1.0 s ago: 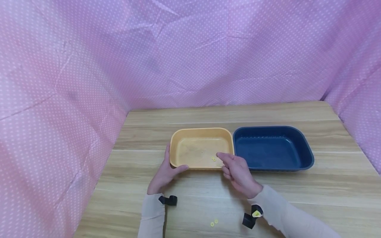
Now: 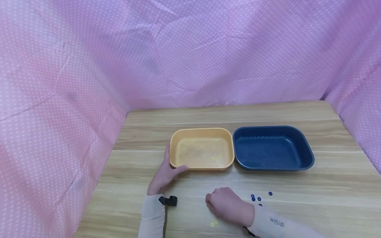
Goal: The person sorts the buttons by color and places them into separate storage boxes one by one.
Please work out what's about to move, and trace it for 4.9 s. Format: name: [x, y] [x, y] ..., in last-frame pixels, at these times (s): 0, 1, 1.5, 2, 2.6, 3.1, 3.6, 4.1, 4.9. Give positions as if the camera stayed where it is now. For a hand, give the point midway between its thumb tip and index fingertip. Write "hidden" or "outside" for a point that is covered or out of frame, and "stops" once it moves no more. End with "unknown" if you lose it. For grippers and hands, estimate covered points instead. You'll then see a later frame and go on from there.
right hand: [208, 209] [215, 205] [212, 226] [210, 227] outside outside outside outside [211, 214]

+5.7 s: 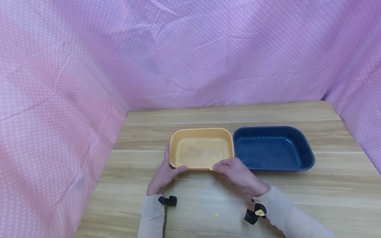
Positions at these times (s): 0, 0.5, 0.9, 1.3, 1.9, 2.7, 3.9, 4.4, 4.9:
small yellow button: [211, 168] [214, 161] [218, 154] [220, 155] hidden hidden hidden hidden hidden
right hand: [212, 171] [216, 164] [220, 157] [223, 153] [215, 168] [220, 219] outside outside [209, 237]

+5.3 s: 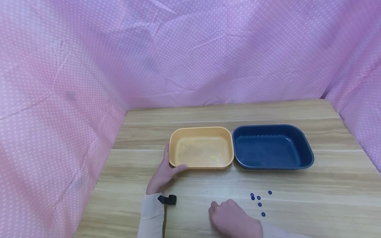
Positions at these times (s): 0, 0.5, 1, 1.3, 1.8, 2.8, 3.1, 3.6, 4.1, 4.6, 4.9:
small yellow button: hidden hidden [217, 175] [219, 165] [225, 154] [218, 160] stops
right hand: [211, 226] [218, 198] [219, 179] [220, 167] [227, 157] [232, 151] [240, 150] [242, 193] [252, 201] [258, 199] [258, 201]

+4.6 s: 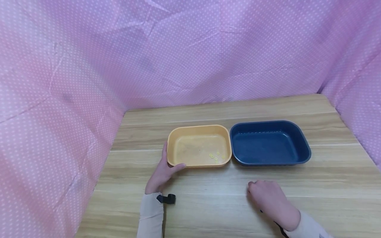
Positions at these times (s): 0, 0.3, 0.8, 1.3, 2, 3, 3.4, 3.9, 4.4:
dark blue button: hidden hidden hidden hidden hidden [254, 162] [263, 151] [269, 147] [261, 156]
right hand: [256, 196] [257, 198] [257, 202] [255, 201] [257, 198] [257, 166] [266, 154] [273, 150] [276, 148]

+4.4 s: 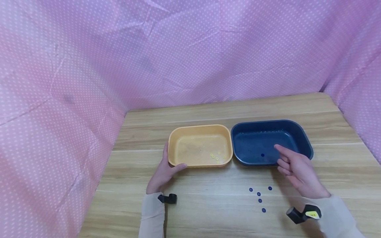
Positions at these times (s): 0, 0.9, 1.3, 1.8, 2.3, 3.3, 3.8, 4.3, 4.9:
dark blue button: [251, 190] [251, 190] [251, 190] hidden hidden [247, 180] [256, 162] [265, 151] [272, 146]
right hand: [278, 148] [254, 185] [252, 193] [256, 197] [255, 199] [249, 183] [259, 162] [268, 153] [275, 149]

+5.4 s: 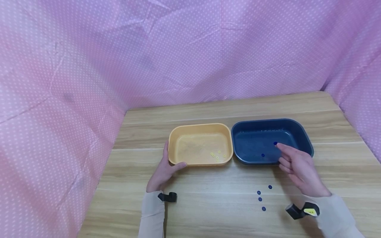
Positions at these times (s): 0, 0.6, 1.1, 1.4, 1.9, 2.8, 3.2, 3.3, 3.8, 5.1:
dark blue button: [276, 143] [280, 143] [275, 152] [272, 157] stops
dark blue button: [259, 192] [259, 192] [259, 192] hidden hidden hidden [259, 176] [259, 175] [263, 167] [285, 144]
right hand: [279, 146] [284, 146] [271, 159] [259, 191] [259, 195] [263, 194] [262, 180] [262, 179] [266, 169] [289, 145]

